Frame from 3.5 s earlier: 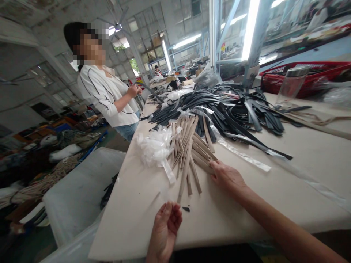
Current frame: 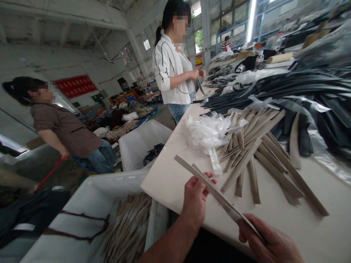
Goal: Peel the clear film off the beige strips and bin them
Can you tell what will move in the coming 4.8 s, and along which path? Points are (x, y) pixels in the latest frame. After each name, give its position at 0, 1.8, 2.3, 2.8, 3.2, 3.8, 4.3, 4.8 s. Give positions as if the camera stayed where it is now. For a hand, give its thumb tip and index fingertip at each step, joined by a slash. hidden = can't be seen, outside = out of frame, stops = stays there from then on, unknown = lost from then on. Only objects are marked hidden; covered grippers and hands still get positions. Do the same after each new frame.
beige strip: (220, 199) hidden (313, 216) (264, 210) (238, 199) (253, 191) (292, 210) (267, 219)
clear film sleeve: (216, 162) (216, 162) (214, 158) (209, 169) (214, 189) (235, 196) (229, 174) (233, 171)
left hand: (212, 185)/(215, 183) (167, 169)/(168, 168) (216, 172)/(216, 173) (198, 182)/(206, 183) (203, 189)/(213, 189) (251, 216)/(252, 217) (237, 179)/(233, 181) (242, 178)/(241, 179)

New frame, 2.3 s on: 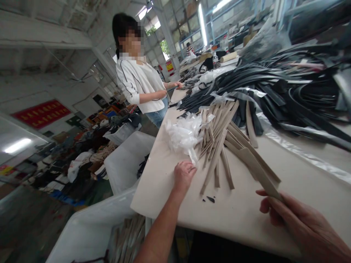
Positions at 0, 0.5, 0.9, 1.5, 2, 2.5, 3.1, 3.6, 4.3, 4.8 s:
beige strip: (269, 186) (232, 194) (216, 190) (222, 179) (249, 188) (239, 201) (228, 189) (218, 192) (211, 195) (120, 198)
clear film sleeve: (192, 156) (185, 170) (192, 188) (209, 190) (203, 171) (207, 167) (218, 174) (213, 188) (205, 196) (104, 206)
left hand: (197, 169)/(197, 170) (180, 185)/(186, 183) (185, 190)/(193, 188) (222, 204)/(226, 204) (206, 173)/(206, 175) (210, 171)/(211, 171) (232, 195)/(233, 192) (208, 182)/(212, 179) (203, 185)/(208, 186) (114, 187)/(124, 182)
right hand: (268, 198)/(257, 194) (215, 185)/(211, 189) (196, 178)/(200, 182) (211, 179)/(219, 191) (252, 198)/(252, 215) (245, 213)/(251, 229) (242, 212)/(235, 220) (232, 208)/(232, 222) (218, 206)/(220, 216) unknown

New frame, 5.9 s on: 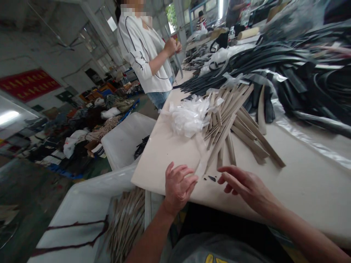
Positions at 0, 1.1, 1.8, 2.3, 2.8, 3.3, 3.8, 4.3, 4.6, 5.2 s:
beige strip: hidden (260, 139) (287, 160) (289, 183) (272, 207) (265, 202) (251, 200) (247, 199) (244, 196) (228, 186)
beige strip: hidden hidden (290, 159) (296, 182) (281, 211) (274, 198) (255, 205) (258, 219) (254, 200) (242, 188)
beige strip: hidden hidden (293, 160) (302, 184) (291, 212) (290, 209) (263, 214) (265, 224) (262, 209) (254, 202)
clear film sleeve: (202, 164) (146, 147) (183, 159) (257, 171) (246, 174) (204, 160) (207, 167) (205, 163) (215, 166) (210, 168)
left hand: (194, 180)/(198, 179) (151, 147)/(149, 151) (197, 167)/(196, 164) (289, 184)/(284, 180) (290, 192)/(281, 184) (212, 163)/(210, 164) (222, 171)/(223, 174) (221, 170)/(219, 174) (233, 180)/(232, 183) (220, 176)/(222, 173)
right hand: (222, 173)/(217, 173) (248, 143)/(253, 131) (263, 149)/(263, 153) (306, 213)/(303, 216) (292, 251)/(271, 238) (282, 221)/(271, 230) (266, 226)/(263, 233) (267, 228)/(258, 217) (256, 214)/(253, 227) (240, 201)/(246, 215)

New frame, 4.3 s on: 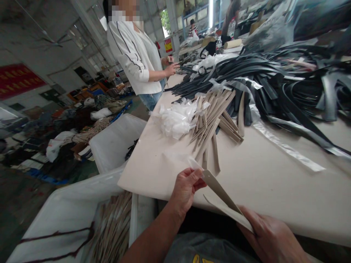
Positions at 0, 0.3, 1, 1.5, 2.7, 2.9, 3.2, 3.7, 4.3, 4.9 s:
beige strip: (225, 196) (222, 192) (207, 184) (200, 175) (108, 178) (90, 190) hidden hidden hidden hidden
beige strip: (233, 214) (230, 196) (220, 186) (214, 177) hidden hidden hidden (257, 167) (258, 167) (206, 164)
beige strip: (239, 218) (237, 204) (229, 198) (221, 187) hidden hidden hidden (279, 163) (280, 167) (221, 177)
clear film sleeve: (189, 163) (198, 166) (192, 167) (193, 167) (100, 167) (87, 178) hidden hidden hidden hidden
clear film sleeve: hidden hidden hidden hidden hidden hidden hidden hidden (169, 132) (192, 159)
left hand: (200, 169)/(200, 173) (211, 178)/(211, 181) (199, 175)/(202, 172) (199, 175)/(202, 178) (103, 165)/(111, 159) (94, 179)/(98, 178) (118, 180)/(120, 178) (193, 194)/(190, 196) (173, 134)/(173, 136) (191, 165)/(188, 166)
right hand: (241, 221)/(233, 212) (230, 209)/(229, 221) (217, 198)/(223, 211) (212, 196)/(217, 206) unknown

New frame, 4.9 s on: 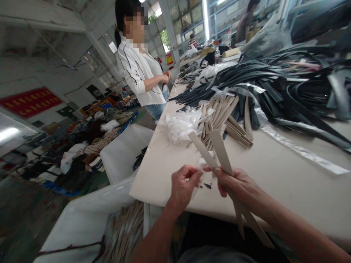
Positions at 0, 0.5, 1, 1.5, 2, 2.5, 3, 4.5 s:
beige strip: (217, 169) (209, 156) (228, 171) (226, 204) (225, 206) (223, 207) (215, 194) (200, 191)
beige strip: (233, 183) (222, 164) (241, 169) (237, 216) (245, 221) (236, 215) (228, 200) (219, 205)
clear film sleeve: (202, 165) (205, 183) (181, 177) (192, 171) (198, 169) (205, 176) (201, 180) (190, 182)
left hand: (201, 171)/(198, 173) (207, 200)/(207, 195) (183, 175)/(185, 180) (187, 172)/(190, 176) (190, 176)/(191, 178) (205, 189)/(206, 190) (210, 190)/(215, 194) (189, 182)/(193, 181)
right hand: (214, 167)/(205, 172) (203, 159)/(200, 161) (226, 175)/(217, 180) (235, 219)/(241, 231) (233, 217)/(238, 236) (226, 212)/(232, 231) (221, 203)/(225, 221) (211, 206)/(218, 223)

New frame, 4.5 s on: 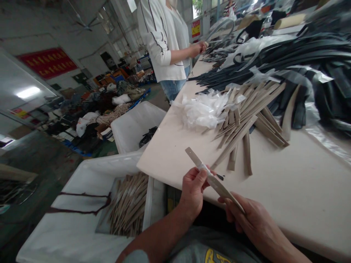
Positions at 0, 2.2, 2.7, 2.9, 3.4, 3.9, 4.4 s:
beige strip: (233, 199) hidden hidden (297, 175) (298, 183) (305, 183) (281, 168)
clear film sleeve: hidden hidden hidden hidden hidden (202, 121) (207, 146)
left hand: (205, 170)/(208, 169) (157, 205)/(150, 190) unknown

